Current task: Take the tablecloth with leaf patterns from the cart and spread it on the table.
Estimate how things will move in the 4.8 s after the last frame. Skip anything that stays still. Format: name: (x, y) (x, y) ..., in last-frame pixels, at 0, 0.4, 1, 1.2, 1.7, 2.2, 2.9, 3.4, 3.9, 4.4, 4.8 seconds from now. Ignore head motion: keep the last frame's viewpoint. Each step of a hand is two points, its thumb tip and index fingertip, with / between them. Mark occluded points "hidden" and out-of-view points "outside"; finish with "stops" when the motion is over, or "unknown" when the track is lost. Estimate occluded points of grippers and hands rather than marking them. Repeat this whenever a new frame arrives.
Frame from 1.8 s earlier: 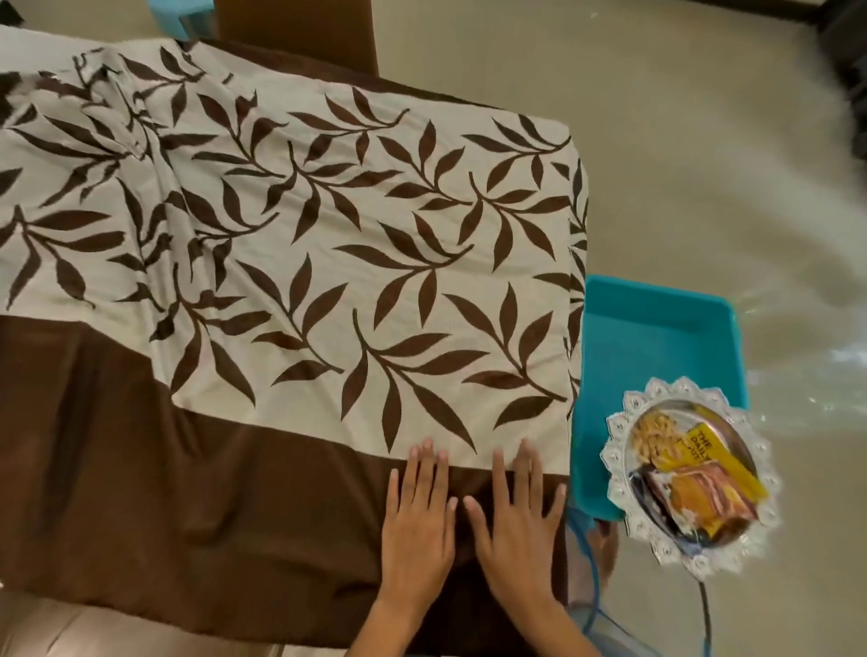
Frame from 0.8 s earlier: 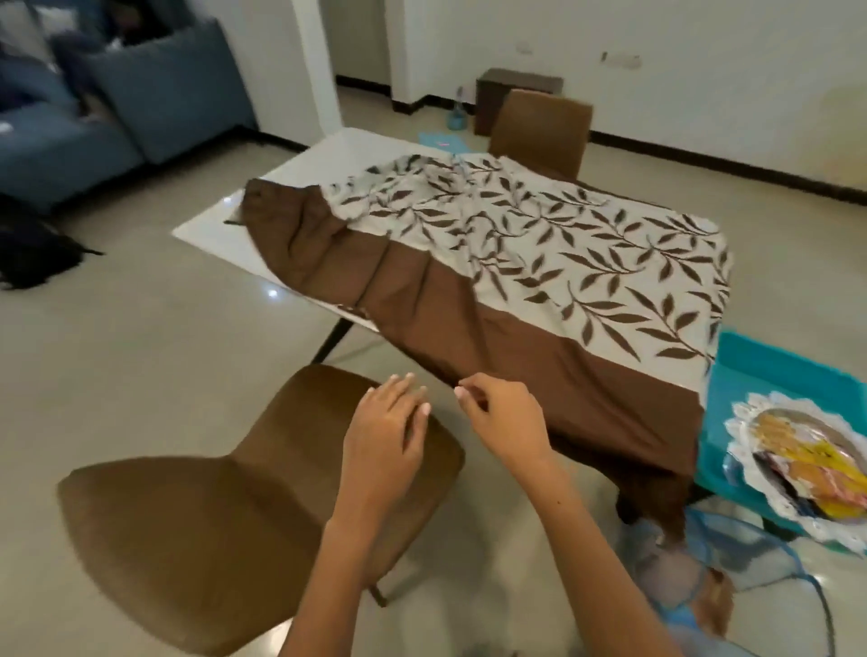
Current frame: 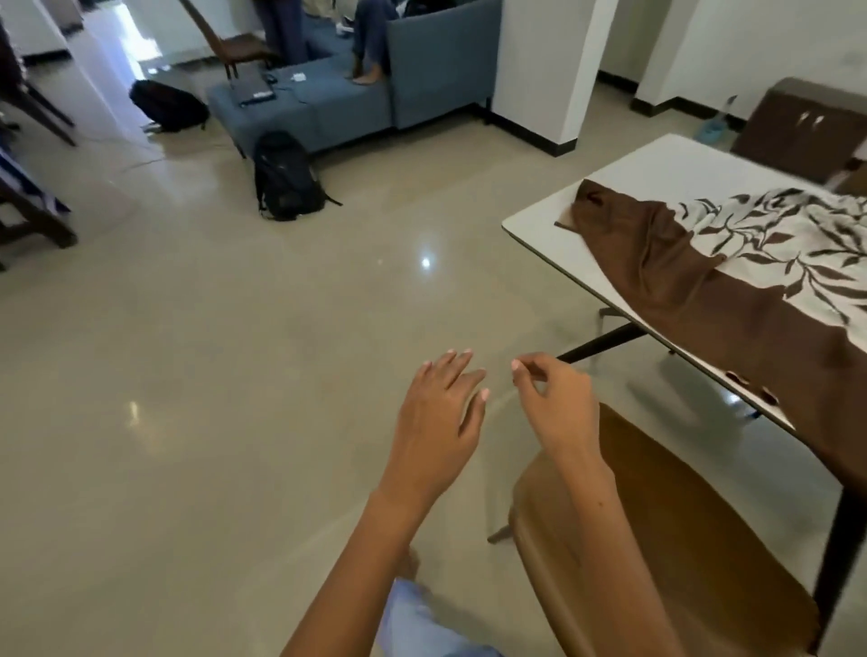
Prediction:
brown and white leaf-patterned tablecloth: (772, 278) (772, 278) (772, 278) (772, 278) (797, 271) (807, 302) (811, 318) (830, 334) (849, 357) outside outside
left hand: (483, 390)/(482, 376) (459, 226)/(466, 229) (519, 126)/(532, 115) (549, 110)/(565, 110) (602, 129)/(621, 139) (610, 136)/(630, 155) (648, 178)/(671, 188) (712, 164)/(737, 166) (773, 170)/(793, 180) (811, 177)/(838, 187) (798, 184)/(824, 194)
right hand: (515, 363)/(517, 358) (501, 220)/(502, 227) (544, 150)/(541, 158) (576, 141)/(572, 148) (623, 156)/(620, 162) (593, 205)/(617, 200) (647, 196)/(664, 203) (726, 181)/(744, 180) (763, 209)/(791, 204) (845, 216)/outside (805, 235)/(808, 231)

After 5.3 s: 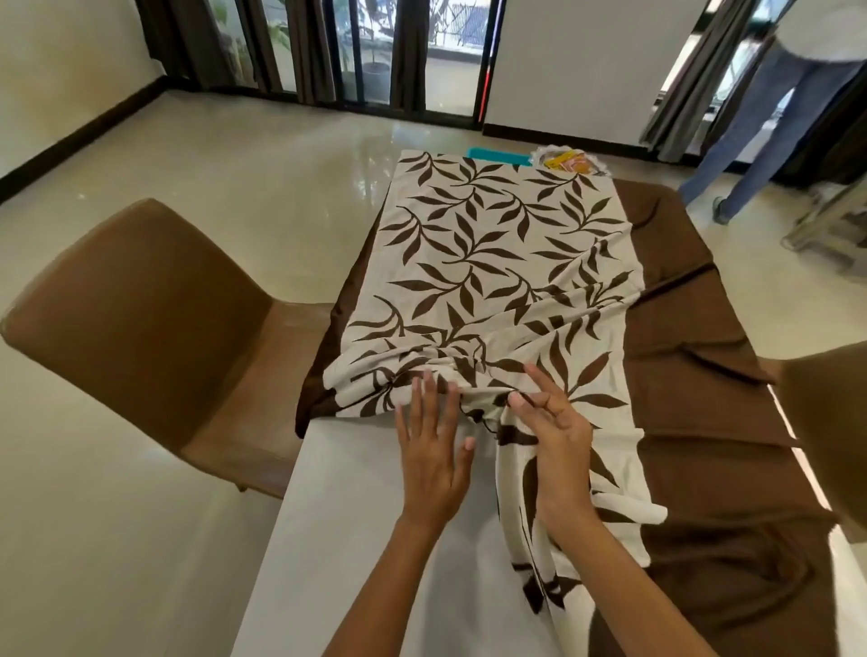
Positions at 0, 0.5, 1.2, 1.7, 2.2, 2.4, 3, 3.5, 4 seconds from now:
brown and white leaf-patterned tablecloth: (542, 339) (543, 350) (563, 391) (660, 487) (715, 548) (689, 530) (529, 361) (533, 320) (523, 322)
left hand: (471, 423)/(451, 374) (441, 442)/(470, 421) outside/(658, 649) outside outside outside (335, 551)/(313, 508) (384, 446)/(365, 409) (389, 457)/(369, 422)
right hand: (507, 398)/(506, 391) (586, 495)/(588, 484) outside outside outside outside (350, 518)/(362, 460) (536, 347)/(553, 335) (435, 416)/(442, 414)

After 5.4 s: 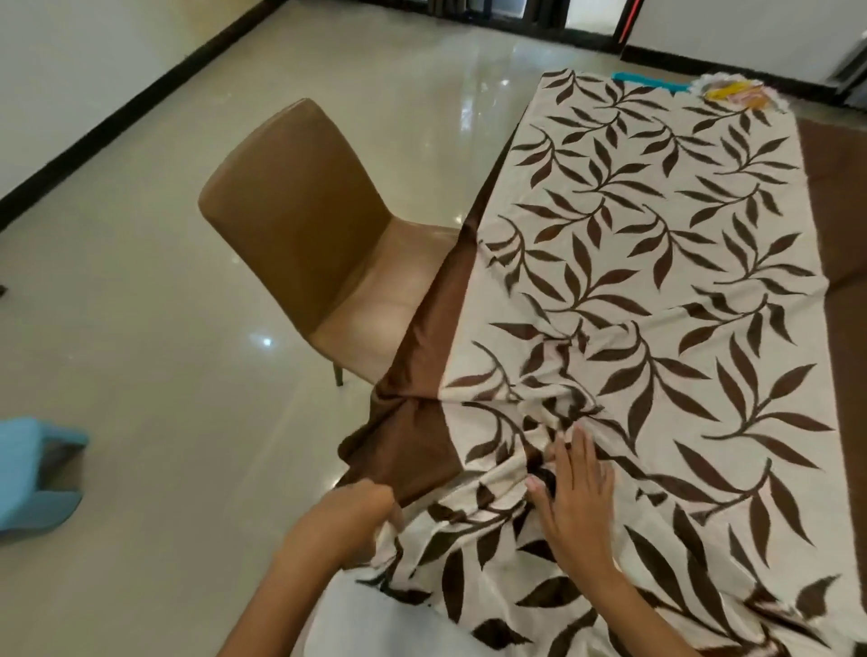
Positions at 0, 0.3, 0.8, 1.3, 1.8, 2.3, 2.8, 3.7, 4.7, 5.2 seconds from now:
brown and white leaf-patterned tablecloth: (637, 325) (636, 347) (669, 443) (700, 523) (680, 524) (650, 496) (655, 502) (696, 474) (801, 516) (787, 497)
left hand: (380, 508)/(415, 496) (458, 564)/(445, 509) outside/(436, 641) outside/(399, 647) outside outside outside/(378, 630) outside outside outside
right hand: (535, 473)/(562, 431) (511, 552)/(530, 504) outside/(491, 653) outside outside outside outside/(562, 635) outside outside outside

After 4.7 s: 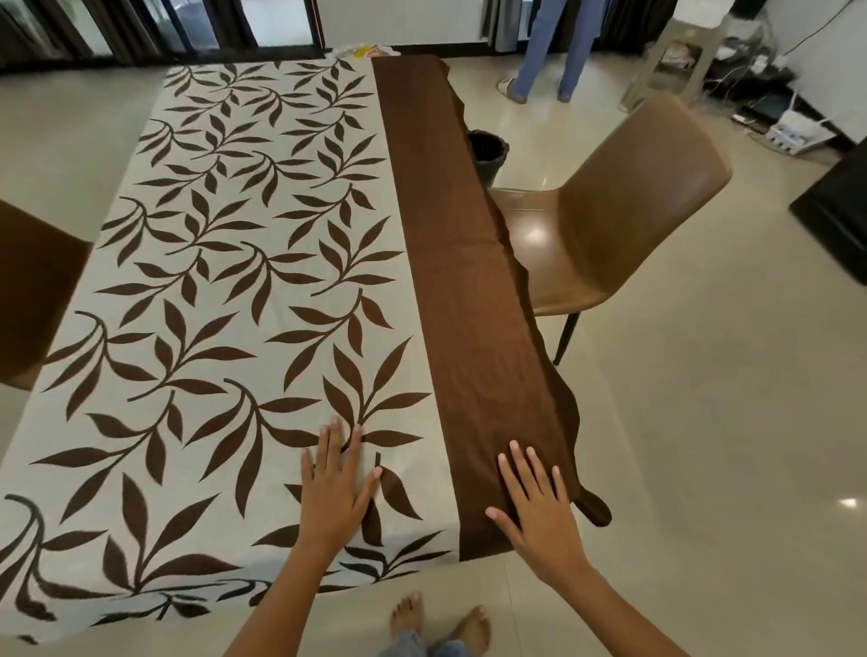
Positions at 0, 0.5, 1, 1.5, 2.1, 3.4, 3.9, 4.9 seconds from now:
brown and white leaf-patterned tablecloth: (278, 278) (275, 272) (273, 274) (268, 286) (266, 283) (264, 277) (258, 271) (247, 287)
left hand: (373, 466)/(351, 427) (409, 477)/(392, 436) (422, 529)/(412, 464) (397, 431)/(405, 407) (392, 402)/(380, 367) (332, 364)/(331, 345) (339, 356)/(330, 331) (420, 441)/(435, 418)
right hand: (489, 502)/(505, 456) (462, 462)/(477, 427) (468, 479)/(478, 439) (455, 411)/(455, 411) (458, 447)/(470, 455) (411, 411)/(403, 384) (435, 386)/(430, 386) (491, 424)/(503, 431)

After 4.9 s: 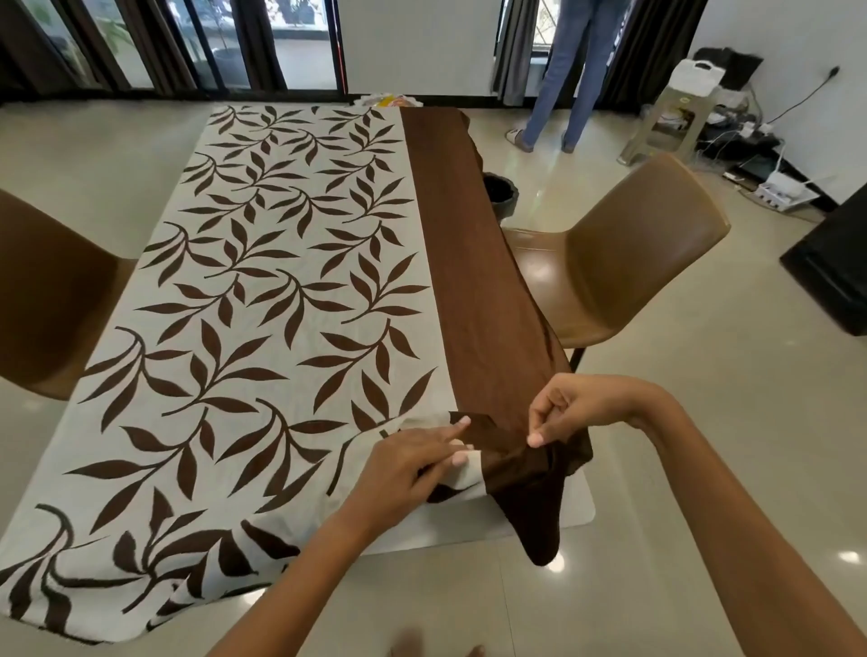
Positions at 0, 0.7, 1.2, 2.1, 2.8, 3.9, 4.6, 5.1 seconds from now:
brown and white leaf-patterned tablecloth: (312, 305) (309, 305) (308, 308) (331, 303) (351, 297) (334, 308) (301, 277) (301, 277)
left hand: (460, 453)/(472, 434) (410, 471)/(380, 437) (431, 482)/(393, 447) (381, 475)/(350, 444) (54, 528)/(41, 506) (221, 483)/(209, 452) (622, 354)/(595, 337) (659, 207)/(635, 203)
right hand: (526, 440)/(537, 448) (470, 448)/(496, 410) (485, 453)/(505, 422) (458, 464)/(474, 432) (161, 509)/(184, 466) (322, 459)/(333, 432) (648, 361)/(631, 363) (698, 188)/(678, 205)

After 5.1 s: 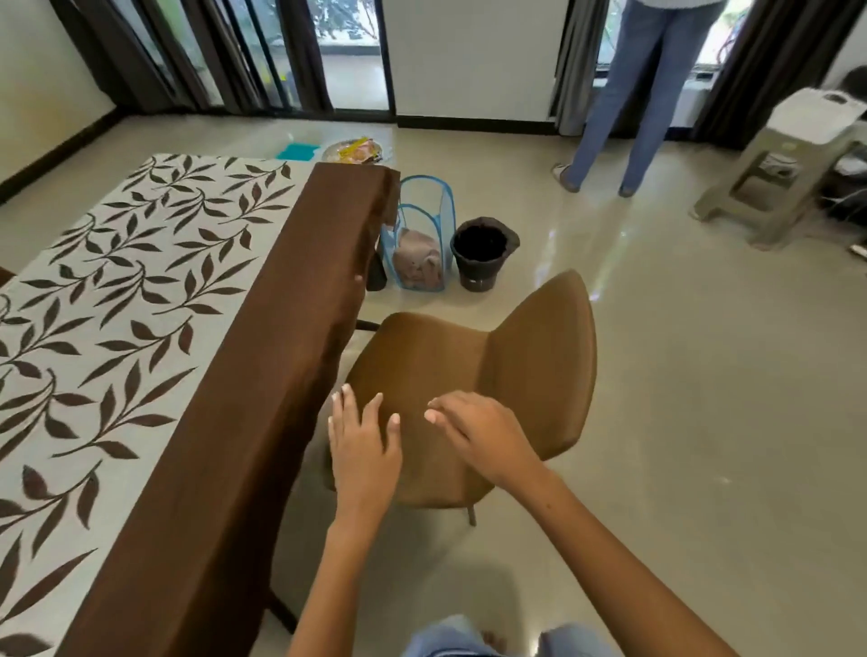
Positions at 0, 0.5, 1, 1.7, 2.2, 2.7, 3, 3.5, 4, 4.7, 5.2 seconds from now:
brown and white leaf-patterned tablecloth: (149, 339) (149, 339) (149, 339) (149, 339) (198, 330) (208, 297) (203, 305) (205, 295) (202, 271) (188, 251) (207, 231)
left hand: (391, 411)/(378, 389) (525, 249)/(495, 243) (493, 178)/(468, 180) (372, 149)/(352, 161) (329, 181)/(313, 191) (340, 177)/(320, 184) (346, 178)/(327, 186) (299, 178)/(278, 189) (311, 179)/(287, 187) (307, 209)/(287, 222) (331, 209)/(310, 222)
right hand: (428, 407)/(430, 410) (550, 233)/(543, 243) (510, 144)/(504, 157) (367, 136)/(366, 145) (335, 178)/(318, 174) (323, 156)/(312, 159) (289, 182)/(273, 180) (298, 170)/(282, 170) (302, 174)/(286, 170) (322, 195)/(306, 195) (336, 191)/(319, 187)

